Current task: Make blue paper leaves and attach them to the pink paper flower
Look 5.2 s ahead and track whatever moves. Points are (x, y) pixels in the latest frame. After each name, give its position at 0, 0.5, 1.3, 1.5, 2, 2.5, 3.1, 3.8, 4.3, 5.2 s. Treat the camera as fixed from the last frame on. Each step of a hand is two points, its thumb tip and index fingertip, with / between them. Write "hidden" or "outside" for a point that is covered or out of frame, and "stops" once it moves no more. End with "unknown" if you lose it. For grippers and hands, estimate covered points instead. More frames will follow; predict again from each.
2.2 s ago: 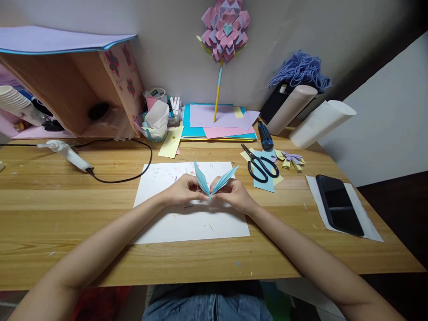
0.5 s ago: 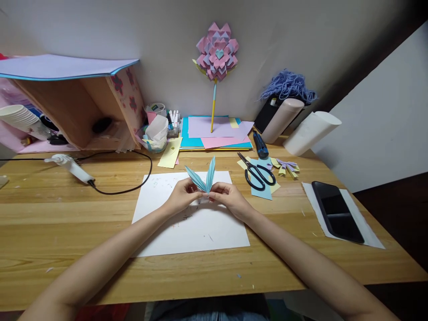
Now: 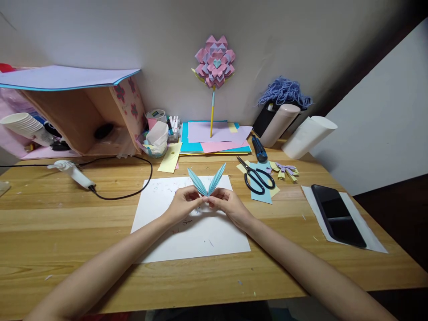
right hand: (209, 199)/(209, 200) (218, 188)/(219, 188) (219, 188)/(216, 184) (220, 187)/(221, 185) (220, 186)/(218, 187) (219, 188)/(218, 189) (218, 191)/(219, 186) (217, 192)/(220, 192) (220, 190)/(219, 189) (215, 196)/(216, 194)

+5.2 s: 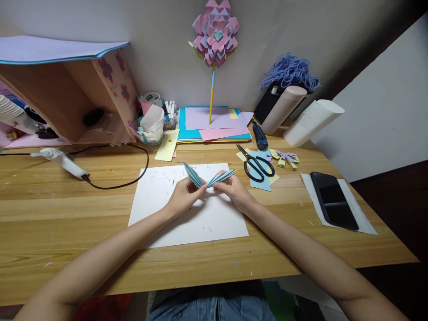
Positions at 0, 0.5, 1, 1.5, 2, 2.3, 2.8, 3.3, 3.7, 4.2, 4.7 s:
blue pleated paper leaves: (207, 183) (204, 179) (203, 177) (208, 178) (206, 179) (205, 179) (210, 153) (185, 78) (182, 78) (191, 66) (186, 71)
pink paper flower with yellow stem: (215, 48) (215, 48) (215, 48) (215, 48) (215, 48) (215, 48) (215, 48) (210, 43) outside (188, 33) (215, 26)
left hand: (208, 186)/(206, 187) (205, 183)/(204, 185) (204, 179)/(204, 183) (198, 174)/(200, 178) (201, 176)/(201, 179) (199, 173)/(198, 180) (209, 152)/(205, 156) (188, 78)/(184, 89) (184, 73)/(180, 88) (191, 63)/(190, 74) (190, 71)/(188, 80)
right hand: (214, 184)/(215, 182) (221, 173)/(219, 176) (216, 177)/(217, 172) (210, 183)/(209, 180) (208, 184)/(208, 178) (207, 186)/(206, 180) (213, 158)/(212, 157) (203, 99)/(203, 102) (208, 85)/(204, 95) (193, 115)/(194, 125) (205, 105)/(202, 115)

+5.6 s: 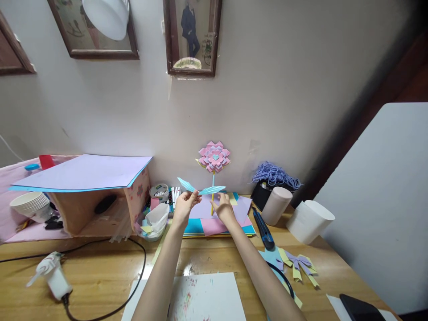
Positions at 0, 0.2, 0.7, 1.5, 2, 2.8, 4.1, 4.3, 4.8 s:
blue pleated paper leaves: (201, 190) (203, 193) (213, 198) (215, 208) (215, 218) (214, 221) (220, 218) (228, 207) (240, 204)
left hand: (196, 190)/(197, 194) (200, 193)/(200, 197) (211, 201)/(211, 202) (215, 218)/(212, 216) (211, 230)/(210, 229) (207, 236)/(207, 237) (211, 231)/(212, 234) (217, 216)/(212, 220) (223, 206)/(226, 203)
right hand: (210, 199)/(214, 193) (207, 206)/(206, 199) (213, 203)/(214, 201) (213, 217)/(215, 214) (212, 231)/(212, 223) (211, 239)/(206, 227) (214, 230)/(209, 224) (217, 216)/(218, 214) (224, 204)/(229, 207)

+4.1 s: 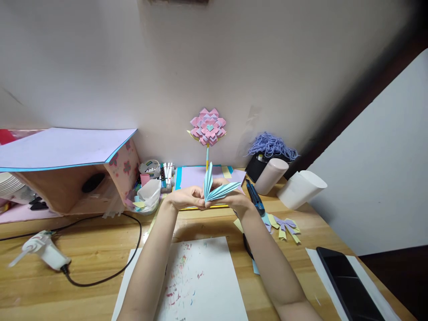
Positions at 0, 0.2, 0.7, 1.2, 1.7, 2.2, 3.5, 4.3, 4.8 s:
blue pleated paper leaves: (213, 192) (221, 180) (235, 176) (238, 181) (242, 180) (240, 181) (212, 169) stops
left hand: (203, 205)/(204, 207) (209, 190)/(205, 194) (216, 179)/(220, 176) (217, 183)/(222, 180) (216, 182)/(223, 176) (215, 187)/(216, 190) (214, 174)/(209, 182) (212, 175)/(207, 176) (211, 173)/(207, 175)
right hand: (206, 204)/(202, 198) (210, 190)/(211, 188) (218, 178)/(222, 180) (219, 179)/(225, 180) (224, 177)/(227, 180) (220, 182)/(224, 183) (219, 170)/(219, 168) (217, 172)/(218, 170) (215, 173)/(215, 173)

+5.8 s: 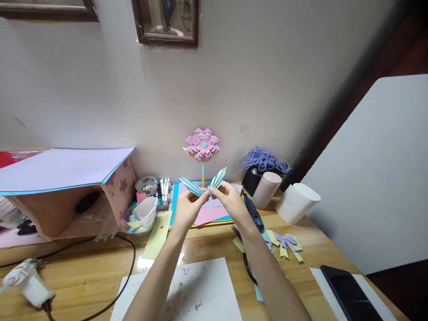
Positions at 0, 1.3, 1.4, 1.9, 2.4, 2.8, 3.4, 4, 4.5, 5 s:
blue pleated paper leaves: (207, 188) (177, 184) (176, 183) (181, 182) (169, 181) (166, 180) (171, 181) (177, 178) stops
pink paper flower with yellow stem: (203, 153) (203, 153) (204, 151) (180, 169) (175, 171) (180, 171) stops
left hand: (211, 192)/(209, 194) (182, 186)/(178, 186) (181, 185)/(178, 186) (184, 185)/(181, 189) (178, 185)/(177, 188) (178, 184)/(179, 184) (182, 185)/(183, 185) stops
right hand: (211, 187)/(209, 189) (200, 182)/(199, 184) (200, 184)/(198, 186) (183, 214)/(185, 223) (183, 216)/(182, 222) (183, 215)/(185, 224) (184, 213)/(183, 220) (183, 214)/(184, 223) (184, 213)/(183, 219) (185, 212)/(183, 218)

